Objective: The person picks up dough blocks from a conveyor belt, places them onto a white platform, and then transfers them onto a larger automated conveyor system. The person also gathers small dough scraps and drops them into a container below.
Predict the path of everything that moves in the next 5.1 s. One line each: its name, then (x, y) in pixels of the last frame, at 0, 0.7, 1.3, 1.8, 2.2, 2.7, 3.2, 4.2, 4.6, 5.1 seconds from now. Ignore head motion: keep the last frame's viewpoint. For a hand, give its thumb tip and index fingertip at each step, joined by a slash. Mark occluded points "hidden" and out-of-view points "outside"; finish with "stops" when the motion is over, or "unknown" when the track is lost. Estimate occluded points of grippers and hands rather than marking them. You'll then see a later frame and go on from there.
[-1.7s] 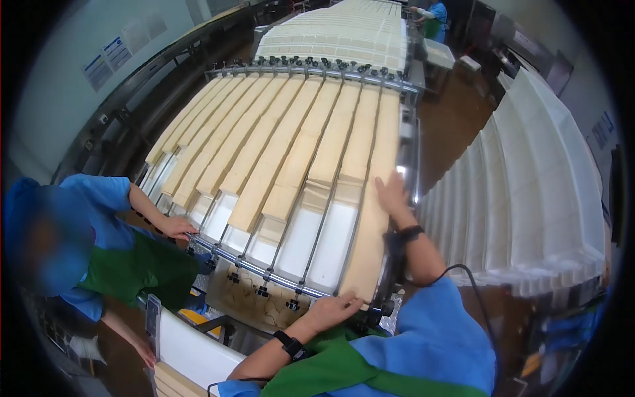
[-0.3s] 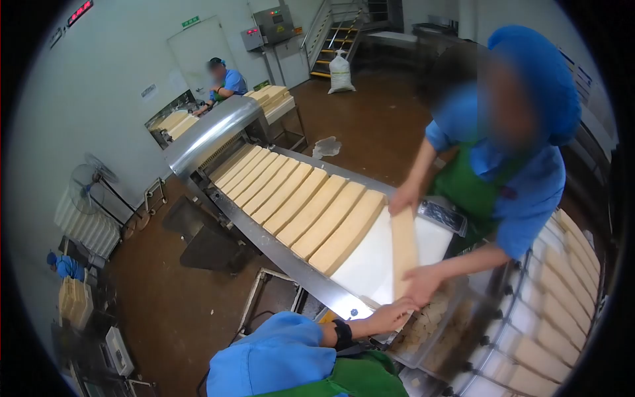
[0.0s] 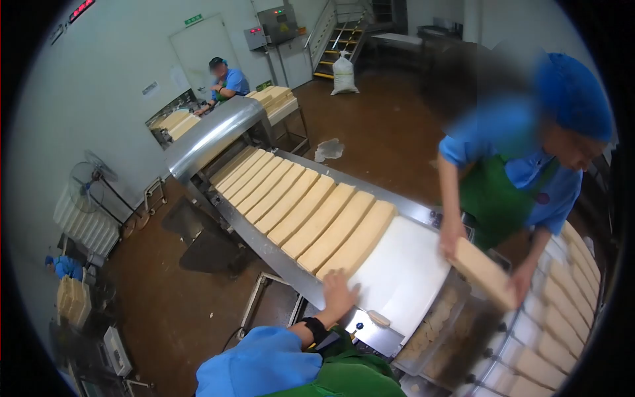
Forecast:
long pale dough block: (359, 239) (365, 235) (387, 254) (465, 330) outside outside outside outside stops
long pale dough block: (337, 230) (337, 230) (337, 230) (337, 230) (337, 230) (337, 230) (337, 230) (373, 252) (372, 256) (413, 276)

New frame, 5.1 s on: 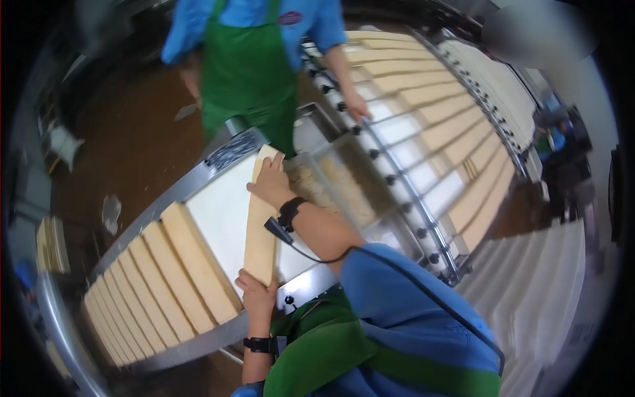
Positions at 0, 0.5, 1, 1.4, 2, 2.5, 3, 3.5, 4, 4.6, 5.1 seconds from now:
long pale dough block: (262, 222) (412, 201) (448, 197) (463, 188) (460, 184) (464, 177) stops
long pale dough block: (200, 263) (200, 263) (200, 263) (200, 263) (200, 263) (223, 246) (244, 245) (277, 222) (361, 156) (387, 129) (416, 119)
small dough scrap: hidden hidden (432, 219) (441, 209) (369, 202) hidden hidden hidden hidden hidden hidden
small dough scrap: hidden hidden hidden hidden hidden hidden hidden hidden hidden (387, 119) (360, 168)
left hand: (275, 281)/(243, 270) (389, 237)/(388, 207) (437, 226)/(438, 205) (442, 215)/(447, 198) (364, 217)/(352, 203) (263, 294)/(234, 306) (269, 291)/(236, 299) (282, 274)/(251, 272) (367, 186)/(353, 161) (392, 135)/(393, 122) (369, 191)/(368, 174)
right hand: (250, 187)/(269, 161) (445, 174)/(454, 179) (464, 169)/(464, 172) (469, 169)/(476, 167) (440, 168)/(451, 156) (278, 214)/(273, 187) (193, 219)/(189, 195) (258, 183)/(269, 153) (408, 123)/(422, 124) (409, 116)/(420, 106) (390, 132)/(389, 124)

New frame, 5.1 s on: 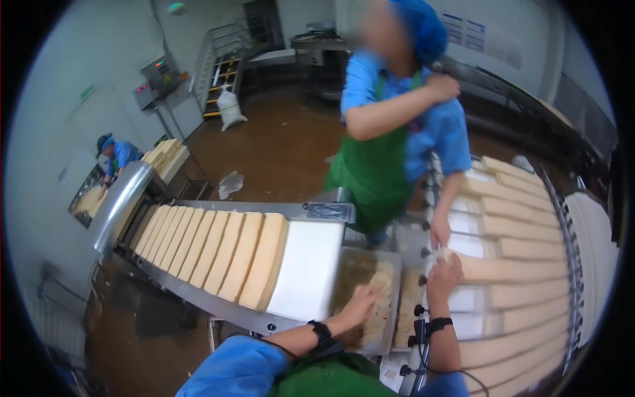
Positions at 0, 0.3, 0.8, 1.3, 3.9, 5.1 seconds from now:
long pale dough block: (486, 270) (494, 274) (502, 276) (498, 277) hidden hidden
left hand: (373, 306)/(383, 292) (328, 340)/(336, 335) (332, 341)/(323, 338) (329, 341)/(320, 338) (315, 336)/(315, 333) (318, 339)/(320, 335)
right hand: (437, 268)/(441, 259) (437, 265)/(441, 257) (438, 264)/(443, 256) (439, 266)/(440, 260) (418, 269)/(450, 263) (438, 271)/(439, 264)

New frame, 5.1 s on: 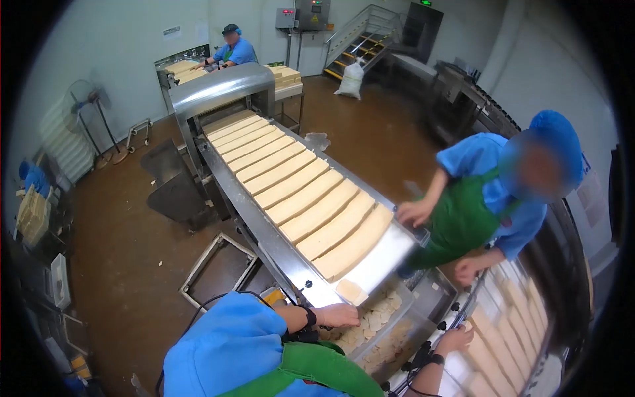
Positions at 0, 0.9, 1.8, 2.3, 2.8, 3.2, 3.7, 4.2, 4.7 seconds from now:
long pale dough block: (337, 226) (343, 210) (366, 214) (435, 310) (448, 372) (456, 382) (458, 385) (455, 381) hidden
long pale dough block: (306, 197) (306, 197) (306, 197) (306, 197) (306, 197) (306, 197) (306, 197) (327, 221) (329, 224)
small dough scrap: hidden hidden hidden hidden (422, 349) (426, 362) (427, 337) hidden hidden
left hand: (351, 326)/(355, 324) (307, 251)/(299, 234) (322, 260)/(323, 235) (378, 303)/(399, 283) (415, 354)/(437, 343) (420, 368)/(439, 359) (413, 341)/(434, 330) (313, 252)/(300, 230) (305, 251)/(295, 230)
right hand: (457, 331)/(461, 327) (372, 265)/(372, 255) (380, 218)/(400, 222) (448, 336)/(454, 356) (458, 389)/outside outside (425, 365)/(447, 366) (403, 318)/(421, 309) (348, 217)/(365, 209)

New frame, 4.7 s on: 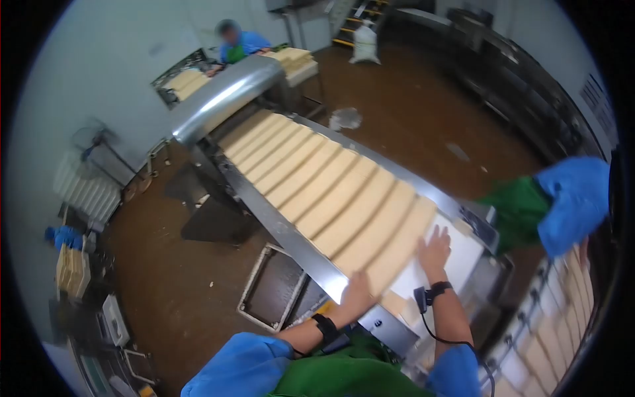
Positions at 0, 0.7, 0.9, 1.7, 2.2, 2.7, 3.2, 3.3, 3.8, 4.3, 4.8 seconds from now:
long pale dough block: (399, 250) (412, 267) (425, 274) (513, 364) (528, 377) (529, 379) (529, 379) (529, 379) hidden hidden hidden
long pale dough block: (375, 228) (375, 228) (375, 228) (375, 228) (375, 228) (375, 228) (406, 250) (406, 250) (431, 268) (523, 299) (555, 296)
left hand: (379, 296)/(363, 273) (383, 301)/(377, 268) (394, 304)/(392, 271) (502, 361)/(520, 347) (505, 353)/(520, 341) (431, 308)/(434, 285) (381, 300)/(367, 273) (382, 301)/(369, 273) (391, 306)/(388, 276) (480, 301)/(497, 276) (540, 285)/(554, 269)
right hand: (421, 240)/(438, 226) (438, 229)/(459, 222) (456, 243)/(479, 243) (525, 374)/(526, 379) (517, 359)/(521, 354) (511, 355)/(514, 352) (438, 250)/(455, 238) (426, 228)/(443, 216) (451, 237)/(469, 232) (542, 297)/(549, 310) (561, 309)/(556, 316)

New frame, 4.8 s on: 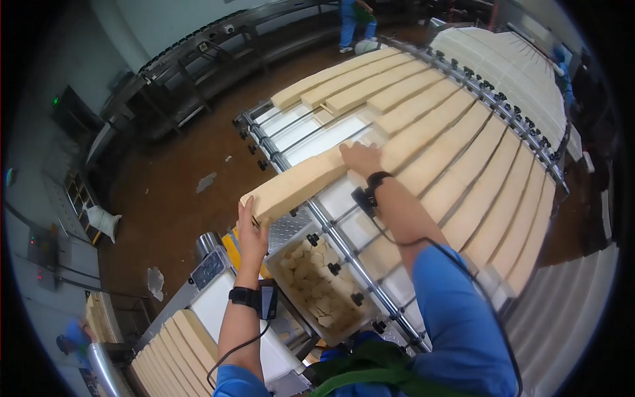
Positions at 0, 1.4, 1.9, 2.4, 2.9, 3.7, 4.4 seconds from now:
long pale dough block: (298, 185) (358, 145) (353, 150) (345, 161) stops
long pale dough block: (200, 347) (200, 347) (200, 347) (226, 332) (236, 332) (261, 314) (468, 346)
small dough scrap: (254, 221) (284, 186) hidden hidden hidden hidden hidden
left hand: (268, 222)/(249, 197) (289, 195)/(280, 186) (256, 341)/(240, 333) (260, 376)/(235, 374) (259, 379)/(233, 380) (263, 368)/(235, 359) (417, 393)/(433, 394)
right hand: (343, 146)/(356, 146) (308, 167)/(298, 155) (305, 177)/(301, 170) (305, 171)/(306, 166) (196, 317)/(189, 296) (234, 299)/(248, 273) (498, 298)/(512, 287)

